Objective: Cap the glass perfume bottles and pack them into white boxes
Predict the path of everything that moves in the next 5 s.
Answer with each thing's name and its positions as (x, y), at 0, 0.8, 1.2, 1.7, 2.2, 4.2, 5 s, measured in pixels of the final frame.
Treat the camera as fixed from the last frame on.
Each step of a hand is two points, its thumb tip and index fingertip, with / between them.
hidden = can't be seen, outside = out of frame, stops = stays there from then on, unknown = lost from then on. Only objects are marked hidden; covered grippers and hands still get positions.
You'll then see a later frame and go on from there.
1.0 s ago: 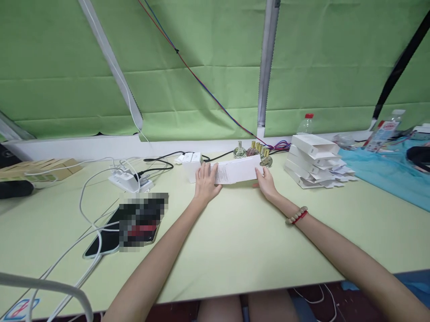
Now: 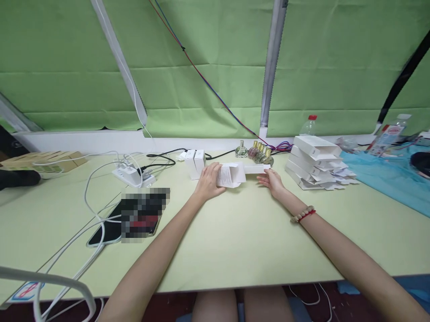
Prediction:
white printed perfume box: (229, 175) (224, 175) (218, 174) (222, 169) (223, 170) (215, 167) (225, 167)
plain white cardboard insert: (257, 169) (252, 167) (248, 173) (244, 177) (242, 177) (345, 115) (285, 133)
left hand: (223, 186)/(222, 165) (225, 187)/(216, 166) (226, 186)/(211, 164) (225, 184)/(216, 164) (225, 184)/(216, 164) (223, 179)/(210, 166) (224, 181)/(215, 157)
right hand: (263, 170)/(265, 169) (257, 176)/(263, 167) (258, 174)/(258, 169) (255, 177)/(255, 175) (247, 185)/(247, 179) (378, 104)/(371, 103) (289, 127)/(287, 122)

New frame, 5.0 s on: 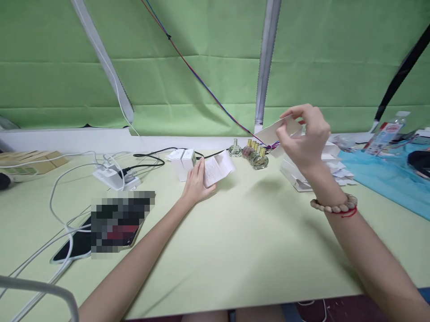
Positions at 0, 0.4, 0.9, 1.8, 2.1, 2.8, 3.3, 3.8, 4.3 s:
plain white cardboard insert: (279, 132) (234, 174) (233, 182) (231, 178) (237, 185) (239, 186) (239, 184) stops
left hand: (215, 184)/(205, 158) (219, 180)/(216, 166) (235, 187)/(224, 167) (229, 186)/(227, 169) (234, 193)/(238, 177) (230, 186)/(238, 177) (237, 196)/(240, 175) (234, 190)/(241, 177) (233, 189)/(240, 177)
right hand: (284, 126)/(281, 120) (245, 161)/(244, 158) (241, 170)/(230, 176) (238, 176)/(233, 172) (233, 180)/(237, 174) (235, 183)/(236, 175) (241, 176)/(238, 174) (241, 176)/(236, 177) (244, 173)/(236, 177)

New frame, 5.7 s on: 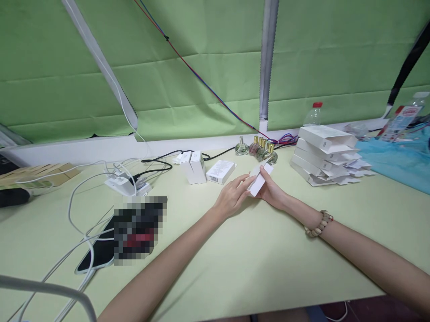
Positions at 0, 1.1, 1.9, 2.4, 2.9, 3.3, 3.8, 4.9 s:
white printed perfume box: (220, 171) (220, 171) (235, 178) (243, 173) (240, 173) (242, 174) (245, 178) (251, 177)
plain white cardboard insert: (259, 180) (260, 178) (262, 175) (265, 173) (264, 176) (269, 171) (271, 171) (279, 164)
left hand: (248, 192)/(255, 177) (250, 193)/(249, 172) (241, 187)/(230, 171) (243, 192)/(240, 172) (234, 183)/(230, 167) (232, 186)/(242, 174) (239, 189)/(248, 181) (245, 190)/(247, 187)
right hand: (259, 167)/(249, 176) (252, 174)/(250, 178) (256, 169)/(252, 172) (258, 168)/(253, 172) (260, 172)/(256, 172) (271, 168)/(268, 167) (275, 166)/(267, 165) (263, 168)/(262, 163)

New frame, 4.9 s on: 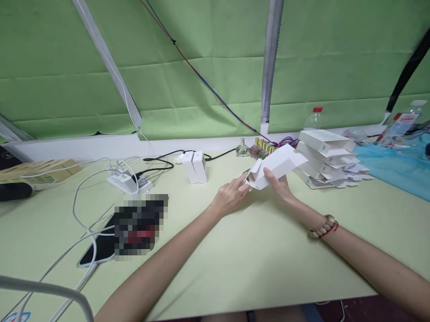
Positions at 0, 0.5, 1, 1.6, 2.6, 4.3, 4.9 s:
white printed perfume box: (251, 177) (249, 177) (247, 177) (248, 172) (247, 179) (219, 187) (220, 188)
plain white cardboard insert: (279, 165) (278, 166) (265, 165) (264, 165) hidden hidden hidden
left hand: (246, 190)/(248, 188) (248, 193)/(251, 188) (244, 191)/(247, 182) (242, 191)/(244, 179) (236, 184)/(242, 172) (222, 175)/(226, 179) (223, 175)/(227, 180)
right hand: (263, 169)/(263, 165) (255, 175)/(258, 170) (250, 181)/(261, 160) (249, 183)/(260, 159) (252, 183)/(248, 171) (234, 178)/(233, 174) (237, 158)/(242, 143)

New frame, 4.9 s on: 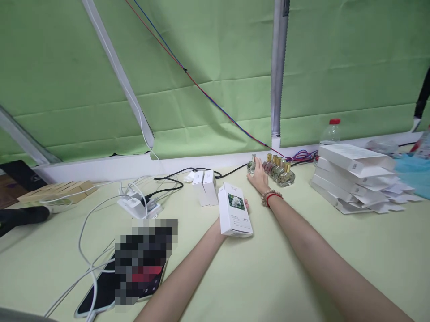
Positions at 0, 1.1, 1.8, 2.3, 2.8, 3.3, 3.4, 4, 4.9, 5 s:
white printed perfume box: (235, 211) hidden (244, 194) (241, 189) (259, 198) (264, 206) (264, 206) (265, 207) (261, 203) (257, 202)
round glass perfume bottle: (253, 166) (261, 186) (264, 187) (265, 189) (280, 165) (268, 189) (268, 189) (271, 191) hidden hidden
right hand: (251, 174)/(256, 158) (255, 188)/(258, 175) (254, 189)/(257, 175) (255, 186)/(257, 178) (269, 154)/(276, 147) (247, 188)/(251, 180) (247, 187)/(250, 180) (259, 182)/(258, 183) (254, 180)/(260, 189) (256, 177)/(260, 186)

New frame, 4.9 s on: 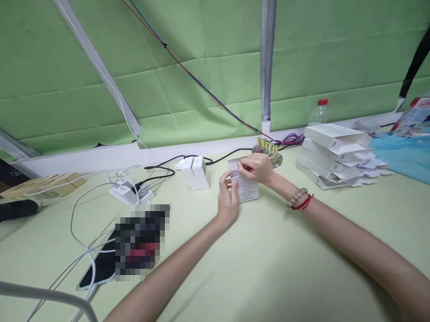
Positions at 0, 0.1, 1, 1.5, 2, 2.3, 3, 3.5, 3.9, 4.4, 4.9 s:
white printed perfume box: (245, 184) (241, 183) (236, 181) (237, 181) (237, 181) (237, 180) (237, 181) stops
left hand: (235, 183)/(230, 173) (232, 182)/(227, 172) (225, 178)/(218, 171) (225, 178)/(221, 167) (226, 178)/(231, 172) (229, 180)/(232, 175) (230, 180)/(231, 174) (230, 181)/(231, 173) stops
right hand: (239, 163)/(245, 172) (240, 160)/(245, 169) (237, 166)/(237, 168) (240, 162)/(240, 169) (238, 166)/(241, 173) (245, 155)/(241, 157) (237, 168)/(230, 159) (234, 170)/(225, 168) (236, 172)/(226, 168) (235, 176)/(225, 171) (235, 172)/(225, 170)

